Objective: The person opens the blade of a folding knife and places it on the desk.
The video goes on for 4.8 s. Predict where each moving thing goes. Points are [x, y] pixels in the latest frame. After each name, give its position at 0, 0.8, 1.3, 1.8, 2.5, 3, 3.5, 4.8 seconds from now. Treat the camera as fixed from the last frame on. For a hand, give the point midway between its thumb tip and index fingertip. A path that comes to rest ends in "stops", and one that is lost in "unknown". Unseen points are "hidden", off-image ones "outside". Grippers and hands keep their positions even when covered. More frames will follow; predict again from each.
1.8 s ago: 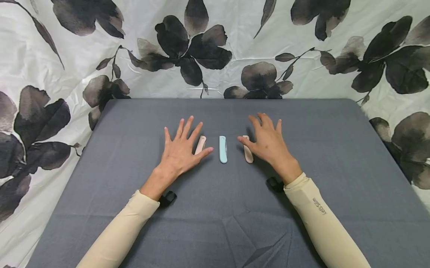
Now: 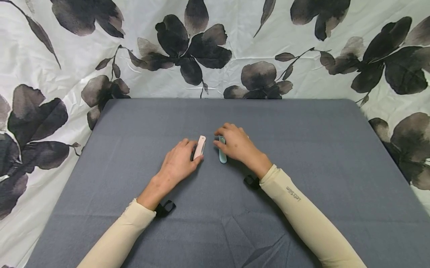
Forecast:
pink folding knife: [200, 147] [199, 147] [199, 147] [199, 147] [196, 134] [195, 132] [195, 134] [191, 132]
left hand: [205, 151] [204, 153] [203, 154] [203, 151] [201, 141] [200, 132] [199, 134] [196, 131]
right hand: [219, 139] [211, 141] [208, 139] [208, 137] [203, 127] [202, 125] [203, 127] [202, 129]

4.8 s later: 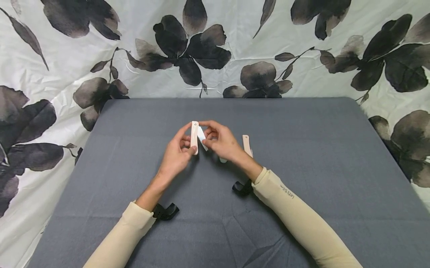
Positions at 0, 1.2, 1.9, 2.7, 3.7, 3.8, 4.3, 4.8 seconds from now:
pink folding knife: [194, 137] [194, 136] [196, 138] [198, 139] [199, 141] [200, 140] [203, 144] [203, 145]
left hand: [199, 135] [198, 134] [201, 137] [203, 139] [205, 140] [205, 140] [208, 144] [208, 146]
right hand: [205, 133] [211, 134] [222, 120] [223, 111] [217, 109] [216, 109] [213, 111] [212, 113]

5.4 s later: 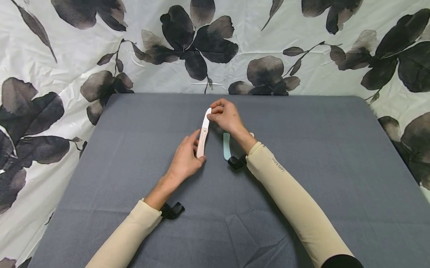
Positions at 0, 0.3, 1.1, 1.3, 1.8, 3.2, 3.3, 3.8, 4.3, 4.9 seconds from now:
pink folding knife: [202, 140] [203, 142] [201, 146] [202, 141] [204, 142] [218, 138] stops
light blue folding knife: [226, 147] [226, 147] [226, 147] [226, 147] [226, 147] [228, 144] [228, 144] [227, 146] [227, 146] [225, 138]
left hand: [207, 144] [205, 145] [205, 149] [205, 149] [207, 147] [232, 153] [232, 155] [234, 157] [232, 154] [231, 142]
right hand: [214, 111] [213, 114] [212, 117] [212, 117] [216, 117] [230, 132] [230, 133] [233, 137] [232, 136] [231, 127]

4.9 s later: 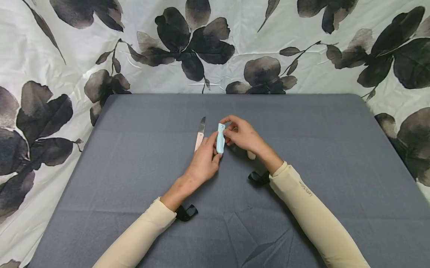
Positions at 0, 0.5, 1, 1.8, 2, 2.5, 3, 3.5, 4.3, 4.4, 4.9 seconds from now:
left hand: [226, 143] [226, 139] [224, 139] [222, 138] [222, 138] [221, 140] [222, 138] [221, 136] [220, 137] [220, 138] [222, 141]
right hand: [226, 127] [228, 126] [226, 127] [226, 128] [225, 129] [226, 130] [231, 127] [235, 136] [237, 131] [238, 129] [241, 123]

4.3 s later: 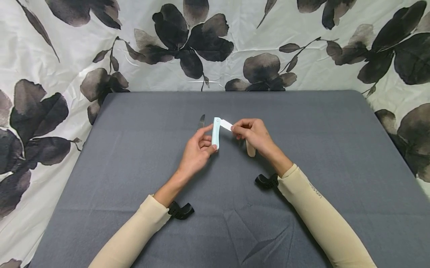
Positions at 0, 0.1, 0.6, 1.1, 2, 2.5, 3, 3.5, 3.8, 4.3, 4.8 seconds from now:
light blue folding knife: [216, 132] [216, 133] [219, 135] [220, 137] [222, 143] [222, 142] [224, 140] [224, 141] [223, 140] [221, 143] [221, 143]
left hand: [221, 136] [221, 136] [223, 140] [225, 142] [226, 147] [226, 147] [227, 146] [229, 149] [227, 150] stops
right hand: [237, 129] [238, 127] [241, 121] [241, 118] [237, 120] [235, 118] [233, 118] [236, 115] [234, 116] [232, 120] [230, 122]

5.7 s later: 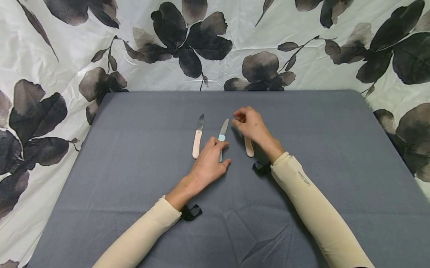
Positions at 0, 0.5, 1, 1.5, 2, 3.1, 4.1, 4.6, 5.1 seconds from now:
pink folding knife: [249, 147] [249, 147] [249, 147] [248, 146] [247, 145] [247, 140] [243, 129] [243, 130] [243, 135]
left hand: [234, 152] [241, 153] [243, 153] [244, 155] [248, 154] [249, 145] [248, 135] stops
right hand: [238, 118] [246, 123] [248, 128] [250, 131] [251, 132] [252, 127] [250, 121] [251, 123] [253, 125]

